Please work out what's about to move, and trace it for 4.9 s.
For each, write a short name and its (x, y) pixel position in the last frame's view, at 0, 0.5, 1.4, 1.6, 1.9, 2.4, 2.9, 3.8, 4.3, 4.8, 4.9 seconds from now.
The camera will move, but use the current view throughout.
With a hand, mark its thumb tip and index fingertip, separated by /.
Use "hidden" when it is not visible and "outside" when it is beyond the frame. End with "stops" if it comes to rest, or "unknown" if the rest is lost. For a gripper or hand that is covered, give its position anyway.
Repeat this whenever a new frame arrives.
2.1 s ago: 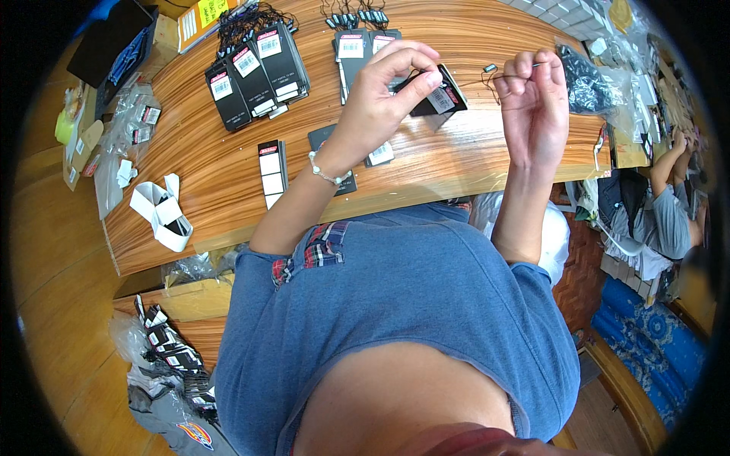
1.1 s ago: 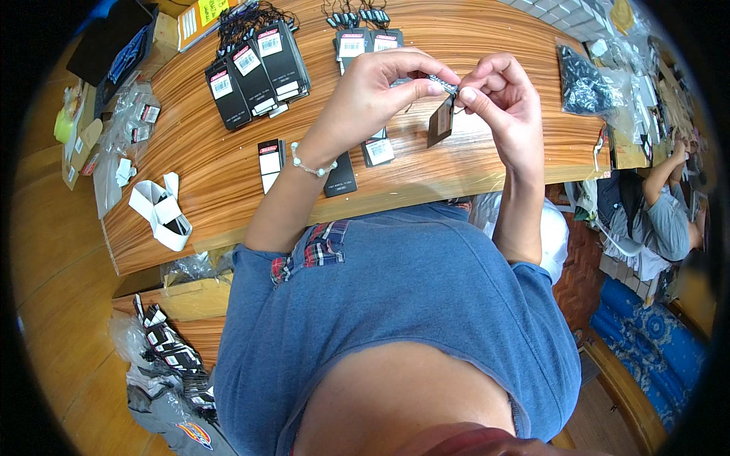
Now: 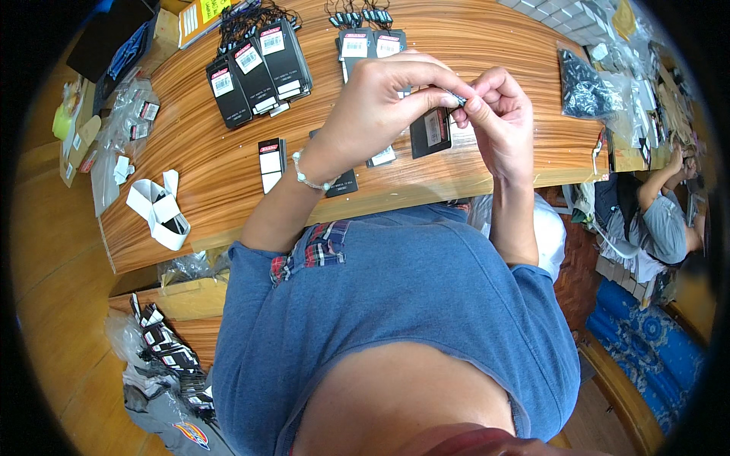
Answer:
black hang tag set with barcode label and cord: (430, 132) (440, 122) (393, 55) (399, 51) (396, 54) (393, 62) stops
stack of black Dickies tags: (341, 180) (341, 180) (341, 180) (341, 180) (341, 180) (341, 180) (341, 180) (341, 180) (348, 161) (347, 174) (348, 173)
left hand: (446, 100)/(466, 90) (443, 80)/(443, 43) (393, 43)/(389, 24) (401, 41)/(394, 26) (394, 47)/(385, 26) (335, 101)/(320, 75) (336, 165)/(317, 127) (335, 159)/(319, 124) (367, 171)/(353, 147) (371, 164)/(354, 140) (372, 163)/(355, 141)
right hand: (469, 97)/(473, 92) (476, 79)/(462, 76) outside outside outside outside (381, 33)/(384, 29) (387, 145)/(388, 127) (387, 154)/(395, 126) (385, 152)/(383, 121) (385, 153)/(385, 121)

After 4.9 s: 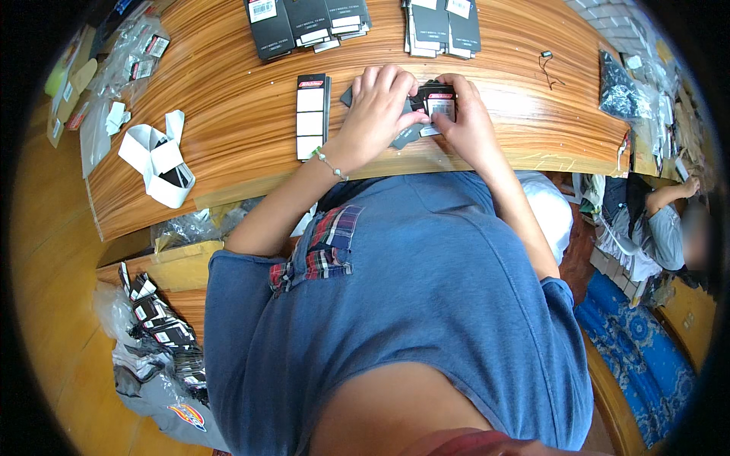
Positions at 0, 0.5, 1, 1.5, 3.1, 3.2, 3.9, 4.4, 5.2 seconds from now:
stack of small barcode tags: (437, 107) (454, 100) (483, 99) (433, 92) (461, 104) stops
black Dickies hang tag: hidden hidden hidden hidden (381, 103) (380, 101) (397, 102) (434, 112) (503, 128)
small barcode tag: hidden hidden hidden hidden hidden hidden (471, 95) (435, 97) (513, 124)
black cord with plastic seal: (545, 56) (545, 56) (545, 56) (545, 56) (545, 56) (545, 56) (545, 56) (545, 56) (531, 66)
left hand: (425, 120)/(411, 92) (414, 96)/(408, 86) (415, 89)/(415, 76) (410, 80)/(435, 73) (380, 93)/(364, 76) (377, 89)/(365, 72) (399, 82)/(398, 57) (429, 98)/(427, 68) (507, 114)/(509, 100)
right hand: (439, 111)/(445, 78) (462, 101)/(469, 68) (476, 102)/(486, 74) (429, 90)/(458, 54) (463, 106)/(467, 84) (463, 107)/(466, 85) (478, 88)/(479, 81) (509, 76)/(513, 63) (555, 79)/(553, 66)

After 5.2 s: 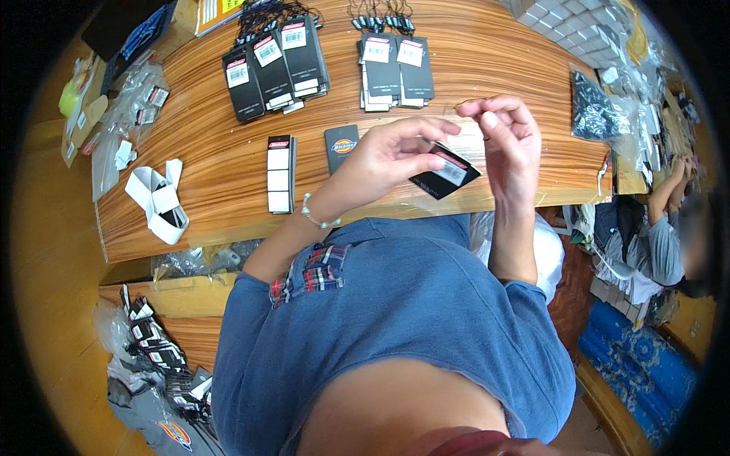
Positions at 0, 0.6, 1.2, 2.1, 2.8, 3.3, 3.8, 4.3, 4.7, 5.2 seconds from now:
black Dickies hang tag: (440, 174) (410, 187) (373, 112) (387, 103) (394, 118) (428, 132) (469, 152) (364, 137) (380, 122) (392, 122)
small barcode tag: (451, 169) (420, 180) (376, 105) (392, 96) (411, 108) (427, 120) hidden hidden hidden hidden
black cord with plastic seal: (468, 106) (444, 133) (405, 107) (397, 146) (385, 140) (449, 98) (510, 112) (354, 172) (364, 153) (375, 131)
narrow black tag with white panels: hidden hidden hidden hidden hidden hidden (280, 173) (339, 107) (363, 92) (372, 82)
left hand: (443, 160)/(446, 146) (411, 172)/(416, 158) (370, 108)/(360, 86) (387, 119)/(384, 106) (369, 127)/(381, 112) (324, 122)/(318, 90) (280, 160)/(271, 127) (336, 95)/(330, 73) (350, 98)/(357, 77) (351, 98)/(365, 81)
right hand: (490, 114)/(488, 102) (515, 56)/(508, 35) (406, 110)/(415, 108) (396, 101)/(400, 100) (445, 71)/(437, 68) (529, 61)/(518, 36) (560, 87)/(567, 50) (375, 83)/(381, 65) (381, 83)/(386, 59) (382, 80)/(377, 51)

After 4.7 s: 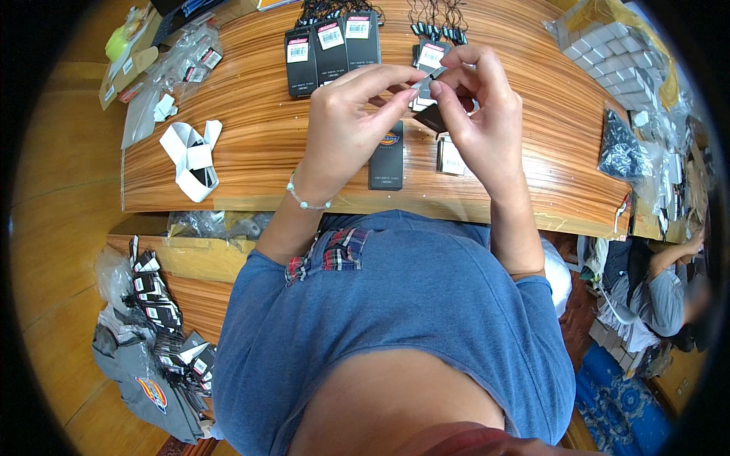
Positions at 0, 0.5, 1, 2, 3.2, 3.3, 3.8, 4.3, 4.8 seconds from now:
black Dickies hang tag: (432, 117) (443, 120) (434, 113) (414, 99) (401, 118) (397, 113) (404, 122) (459, 123) (444, 118)
small barcode tag: hidden hidden hidden hidden hidden hidden (444, 125) (486, 103) (456, 102)
black cord with plastic seal: (413, 142) (425, 125) (437, 111) (439, 76) (420, 83) (420, 84) (431, 71) (505, 55) (506, 77)
narrow black tag with white panels: (422, 88) (432, 81) (412, 107) hidden hidden hidden hidden hidden hidden
left hand: (410, 90)/(420, 73) (411, 91)/(425, 78) (405, 91)/(420, 84) (410, 79)/(409, 67) (407, 72)/(413, 63) (409, 73)/(415, 64) (426, 69)/(419, 46) (477, 114)/(471, 91) (457, 109)/(456, 63)
right hand: (439, 83)/(448, 63) (440, 81)/(440, 55) (493, 35)/(480, 32) (489, 51)/(477, 39) (432, 89)/(443, 77) (431, 91)/(442, 77) (431, 76)/(426, 66) (507, 59)/(497, 52) (526, 50)/(523, 30)

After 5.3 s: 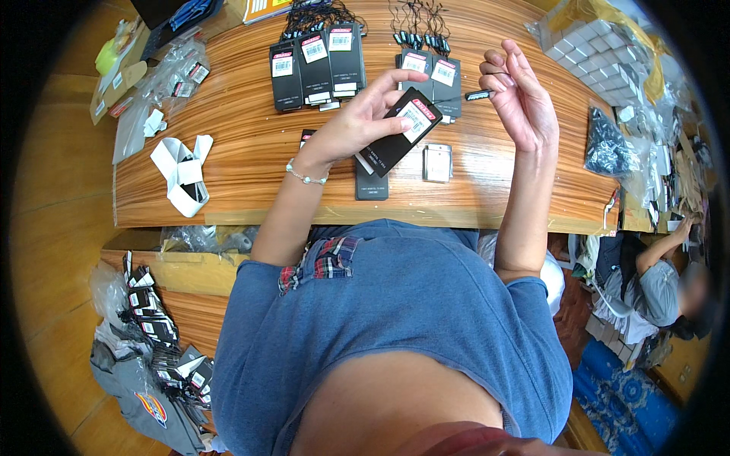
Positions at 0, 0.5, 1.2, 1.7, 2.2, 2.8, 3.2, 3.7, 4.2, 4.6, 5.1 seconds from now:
black Dickies hang tag: (398, 132) (415, 86) stops
small barcode tag: (415, 119) (417, 68) stops
black cord with plastic seal: (478, 96) (452, 29) (420, 40) hidden hidden hidden hidden hidden hidden hidden hidden
clear plastic bag of black cords: (608, 146) (608, 146) (608, 146) (608, 146) (608, 146) (599, 145) (609, 152) (611, 151) (621, 157) (617, 155) (625, 165)
large bunch of black cords: hidden hidden hidden hidden hidden hidden (640, 170) (651, 169) (665, 163) (673, 163) (700, 168)
left hand: (417, 126)/(428, 81) (415, 73)/(420, 50) (416, 82)/(409, 45) (363, 164)/(357, 116) (346, 159)/(332, 109) (360, 150)/(348, 104) (350, 145)/(339, 103) (333, 146)/(325, 107) (331, 146)/(323, 108) (326, 145)/(317, 109) (334, 145)/(327, 108)
right hand: (517, 59)/(509, 41) outside outside outside (651, 169)/(652, 165) (615, 153)/(616, 147) (638, 165)/(640, 164) (655, 161)/(657, 164) (675, 157)/(677, 161) (690, 156)/(692, 160) unknown

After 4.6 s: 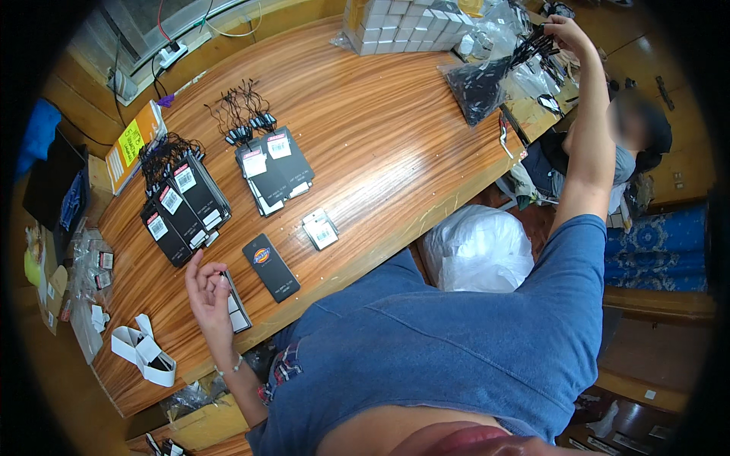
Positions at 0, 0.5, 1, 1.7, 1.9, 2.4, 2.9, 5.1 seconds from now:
large bunch of black cords: (532, 48) (554, 30) (436, 99) (410, 125) stops
small bunch of black cords: hidden hidden hidden hidden hidden (518, 73) (483, 84) (416, 122)
left hand: (224, 278)/(200, 252) (229, 274)/(206, 247) (230, 272)/(207, 244) (240, 266)/(224, 236) (233, 269)/(215, 241) (232, 268)/(215, 240) (234, 268)/(217, 240) (235, 267)/(222, 240)
right hand: (543, 27)/(547, 29) outside (456, 69)/(456, 61) (511, 74)/(515, 89) (503, 70)/(502, 82) (536, 53)/(533, 62) (486, 61)/(486, 67) (563, 8)/(558, 3)

